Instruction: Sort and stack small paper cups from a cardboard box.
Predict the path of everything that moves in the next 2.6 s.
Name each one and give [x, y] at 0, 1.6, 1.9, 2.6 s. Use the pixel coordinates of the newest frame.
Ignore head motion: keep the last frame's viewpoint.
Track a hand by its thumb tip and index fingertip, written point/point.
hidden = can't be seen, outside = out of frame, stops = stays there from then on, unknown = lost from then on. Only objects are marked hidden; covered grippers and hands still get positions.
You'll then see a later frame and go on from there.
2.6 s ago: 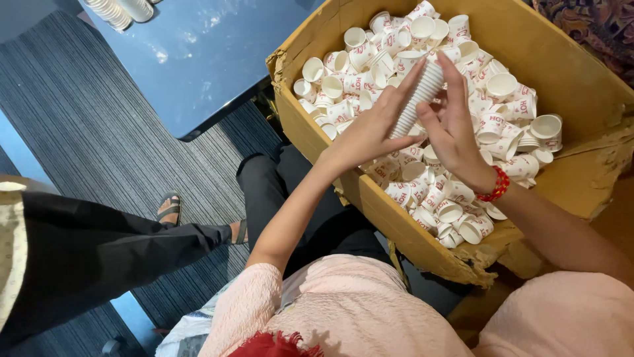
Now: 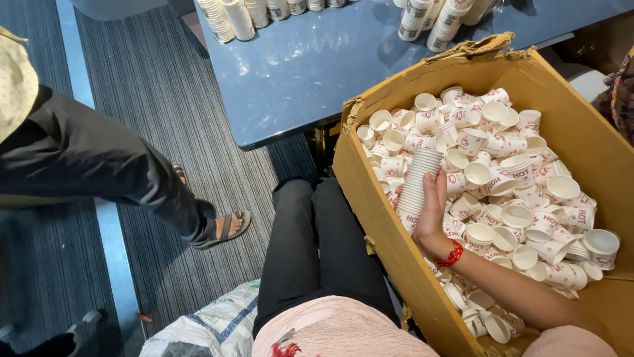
stack of white paper cups: [418, 186] [414, 185] [413, 184] [428, 173]
right hand: [428, 174]/[421, 169] [422, 169]/[419, 159] [420, 170]/[419, 157] [441, 155]/[436, 146]

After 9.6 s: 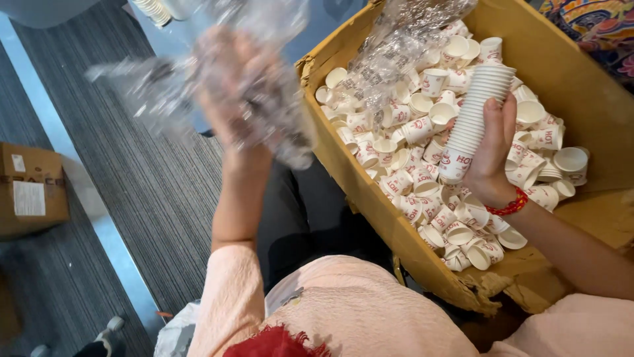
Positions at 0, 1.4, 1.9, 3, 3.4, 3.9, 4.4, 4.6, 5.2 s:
stack of white paper cups: [474, 123] [517, 103] [481, 119] [430, 157] [434, 162] [434, 161] [431, 161] [431, 160] [425, 152]
bunch of clear plastic sleeves: [228, 89] [395, 98] stops
left hand: [203, 93]/[215, 49] [405, 127]/[401, 115] [462, 183]/[465, 98] [451, 177]/[453, 110] [450, 180]/[456, 118] [450, 179]/[449, 121] [446, 179]/[443, 134] [443, 178]/[440, 134] [440, 169]/[433, 125]
right hand: [492, 99]/[485, 90] [545, 87]/[531, 80] [509, 111]/[510, 87] [479, 142]/[472, 133] [481, 150]/[471, 137] [476, 149]/[470, 142] [472, 153]/[468, 145] [470, 152]/[467, 144] [461, 141]/[455, 131]

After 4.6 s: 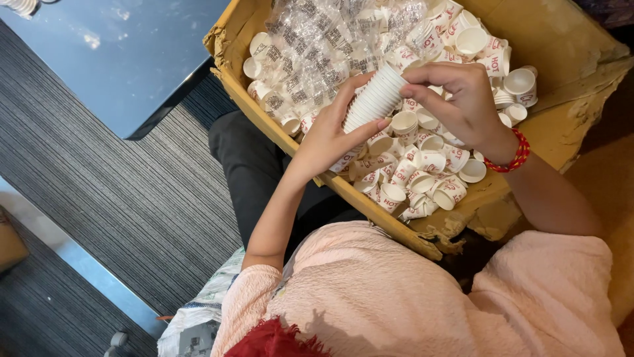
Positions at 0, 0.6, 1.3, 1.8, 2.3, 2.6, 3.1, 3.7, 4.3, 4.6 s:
left hand: [386, 126]/[373, 79] [381, 117]/[364, 70] [380, 115]/[363, 68] [382, 115]/[364, 78] [380, 112]/[363, 79] [352, 93]/[363, 77] [347, 85]/[363, 78] stops
right hand: [407, 91]/[402, 83] [395, 80]/[388, 71] [388, 88]/[384, 74] [384, 93]/[381, 74] [381, 96]/[377, 71] [380, 100]/[376, 71] [374, 103]/[374, 67] [369, 109]/[372, 60] [366, 112]/[371, 57] [365, 114]/[370, 59]

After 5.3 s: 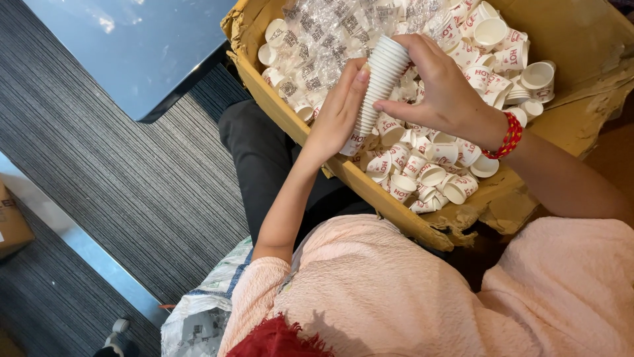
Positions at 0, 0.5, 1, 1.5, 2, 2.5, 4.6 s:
stack of white paper cups: [375, 91] [375, 90] [377, 89] [377, 87] [377, 87] [375, 78] [312, 58]
left hand: [362, 72]/[376, 68] [360, 71]/[375, 67] [362, 71]/[377, 65] [362, 70]/[377, 65] [364, 71]/[377, 65] [360, 78]/[372, 42] [339, 68]/[276, 13]
right hand: [378, 110]/[389, 43] [376, 112]/[388, 42] [373, 112]/[390, 40] [371, 117]/[391, 35] [370, 123]/[386, 33] [370, 115]/[392, 22] unknown

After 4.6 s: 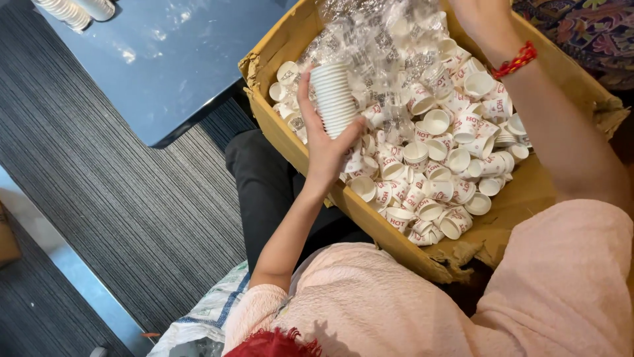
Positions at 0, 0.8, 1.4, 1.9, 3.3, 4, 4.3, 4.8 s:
stack of white paper cups: [338, 111] [316, 117] [309, 72] [318, 74] [311, 71] [320, 74] [330, 71] [387, 73]
single clear printed plastic sleeve: hidden [395, 103] [385, 144] [371, 156] [394, 86] [399, 88] [403, 102] [422, 141]
left hand: [362, 122]/[310, 70] [331, 108]/[279, 82] [282, 84]/[243, 55] [312, 70]/[251, 56] [299, 69]/[252, 67] [318, 76]/[253, 77] [340, 78]/[270, 71] [401, 115]/[335, 49]

